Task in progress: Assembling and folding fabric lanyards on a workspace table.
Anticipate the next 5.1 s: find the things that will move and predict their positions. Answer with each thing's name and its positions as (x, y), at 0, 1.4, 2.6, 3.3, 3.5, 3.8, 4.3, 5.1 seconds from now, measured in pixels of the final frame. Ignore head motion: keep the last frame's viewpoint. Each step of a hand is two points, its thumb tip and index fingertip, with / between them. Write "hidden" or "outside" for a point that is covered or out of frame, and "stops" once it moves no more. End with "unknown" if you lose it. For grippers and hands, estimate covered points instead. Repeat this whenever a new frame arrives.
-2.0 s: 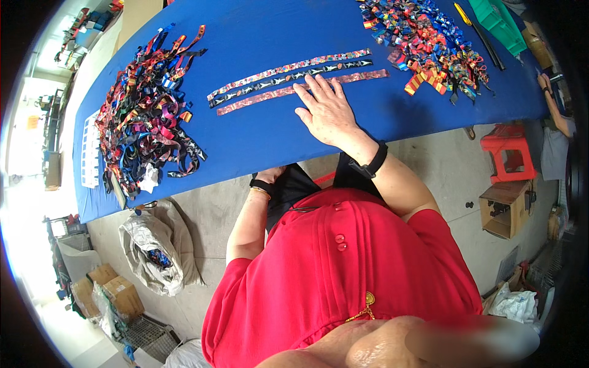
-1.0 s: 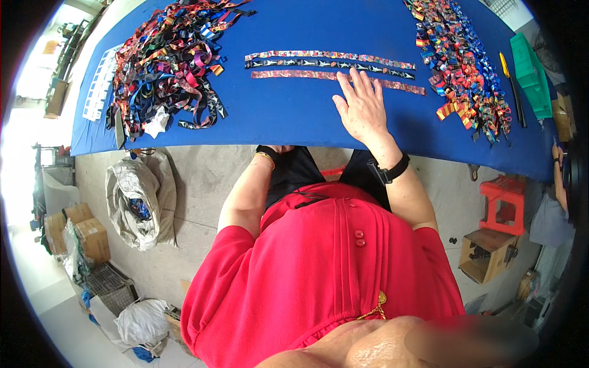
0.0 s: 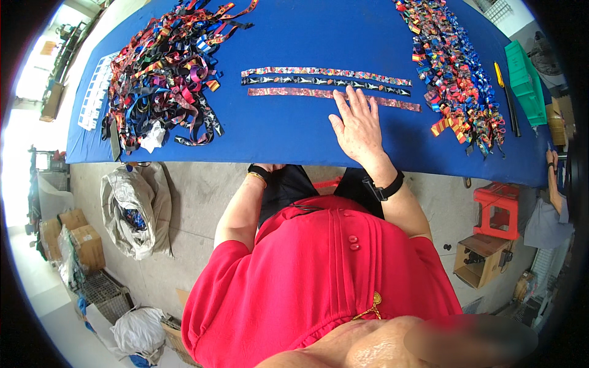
left hand: (289, 153)/(287, 143) (289, 147)/(287, 138) (276, 188)/(272, 177) (298, 134)/(291, 102) (292, 114)/(285, 82) (289, 108)/(283, 79) (292, 109)/(287, 79) (294, 111)/(290, 82)

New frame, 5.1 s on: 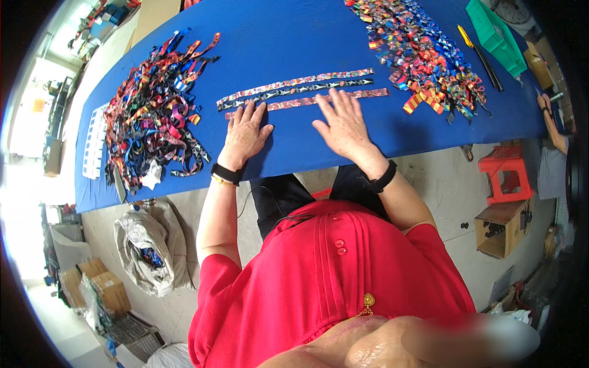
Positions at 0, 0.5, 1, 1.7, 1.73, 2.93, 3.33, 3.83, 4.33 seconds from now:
pink patterned fabric strip: (305, 101) (305, 102) (305, 110) (308, 113) (310, 112) (304, 121) (295, 126) stops
left hand: (271, 127)/(262, 102) (265, 122)/(257, 107) (245, 126)/(239, 123) (233, 130)/(229, 129) (232, 131)/(228, 129) (222, 142)/(218, 146) (221, 142)/(215, 143) (219, 142)/(214, 143) (218, 144)/(210, 142)

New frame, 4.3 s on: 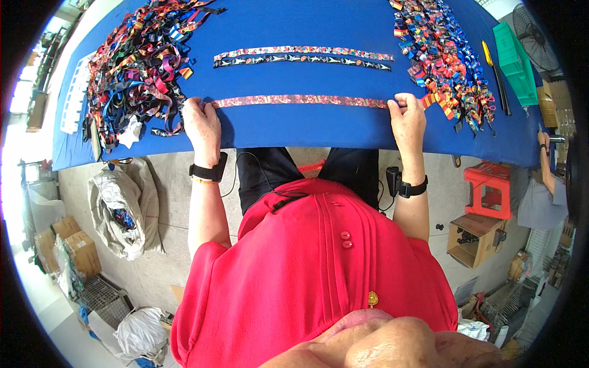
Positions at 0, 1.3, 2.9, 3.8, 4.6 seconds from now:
left hand: (207, 104)/(199, 100) (286, 128)/(278, 99) (288, 129)/(279, 100) unknown
right hand: (391, 102)/(398, 97) (331, 116)/(326, 100) unknown

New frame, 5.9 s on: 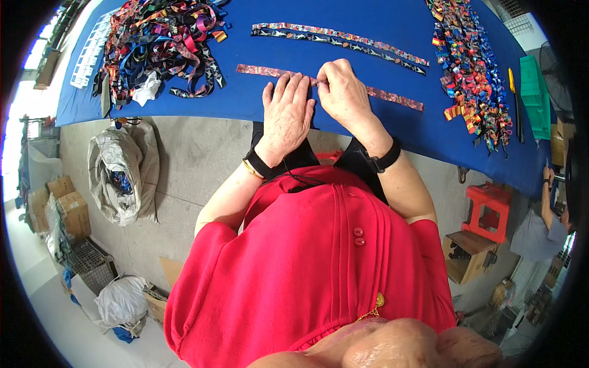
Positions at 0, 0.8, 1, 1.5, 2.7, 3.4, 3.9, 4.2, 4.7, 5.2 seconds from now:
pink patterned fabric strip: (318, 83) (318, 89) (318, 90) (324, 88) (334, 96) (329, 89) (337, 80) (337, 82) (338, 88) (339, 92)
left hand: (311, 102)/(307, 77) (309, 92)/(312, 83) (312, 91)/(314, 86) (324, 81)/(326, 80) (334, 76)/(334, 72) (307, 63)/(313, 68) (311, 64)/(319, 68) (317, 67)/(323, 72) (326, 73)/(327, 79) (325, 79)/(326, 85)
right hand: (322, 80)/(324, 76) (324, 92)/(324, 89) (324, 93)/(325, 90) (329, 86)/(326, 82) (343, 73)/(338, 72) (339, 107)/(343, 92) (366, 78)/(361, 73) (371, 82)/(362, 82) (367, 85)/(361, 86) (365, 85)/(362, 83)

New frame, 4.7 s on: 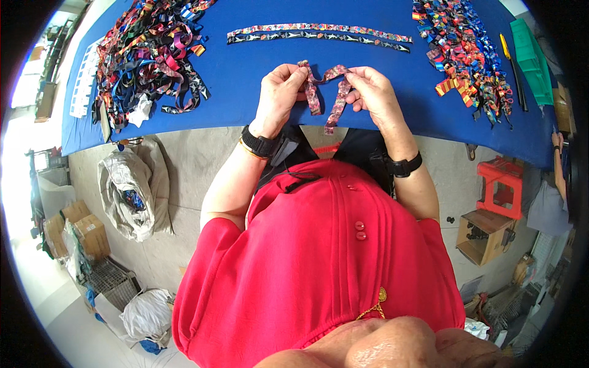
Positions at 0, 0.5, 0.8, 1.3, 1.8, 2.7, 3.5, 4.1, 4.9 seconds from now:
pink patterned fabric strip: (320, 81) (322, 85) (325, 89) (328, 94) (328, 95) (332, 63) (333, 78) (331, 83) (331, 84)
left hand: (305, 68)/(307, 74) (304, 74)/(307, 80) (311, 77)/(311, 82) (321, 82)/(317, 88) (320, 84)/(319, 89) (313, 48)/(315, 54) (322, 57)/(322, 63) (330, 64)/(325, 71) (333, 63)/(329, 73)
right hand: (349, 72)/(344, 75) (348, 73)/(345, 71) (348, 72)/(344, 71) (350, 73)/(344, 72) (345, 70)/(342, 73) (357, 55)/(358, 57) (352, 59)/(351, 58) (340, 64)/(340, 63) (339, 67)/(338, 66)

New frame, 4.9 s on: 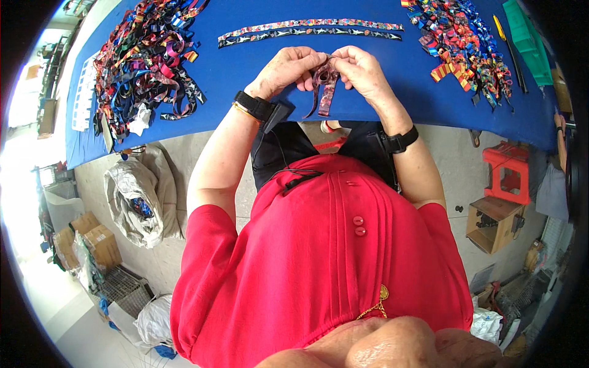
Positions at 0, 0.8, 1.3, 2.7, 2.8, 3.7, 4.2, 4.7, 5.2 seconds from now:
left hand: (324, 57)/(322, 68) (336, 83)/(336, 90) (338, 98)/(337, 102) (333, 57)/(325, 68) (329, 55)/(323, 66) (327, 58)/(323, 68) (325, 55)/(322, 65) (322, 53)/(321, 63) (319, 49)/(317, 59)
right hand: (331, 61)/(330, 60) (340, 56)/(337, 58) (343, 54)/(341, 55) (335, 63)/(335, 62) (336, 62)/(335, 60) (334, 62)/(332, 62) (334, 64)/(331, 64) (333, 64)/(329, 64) (336, 58)/(334, 61)

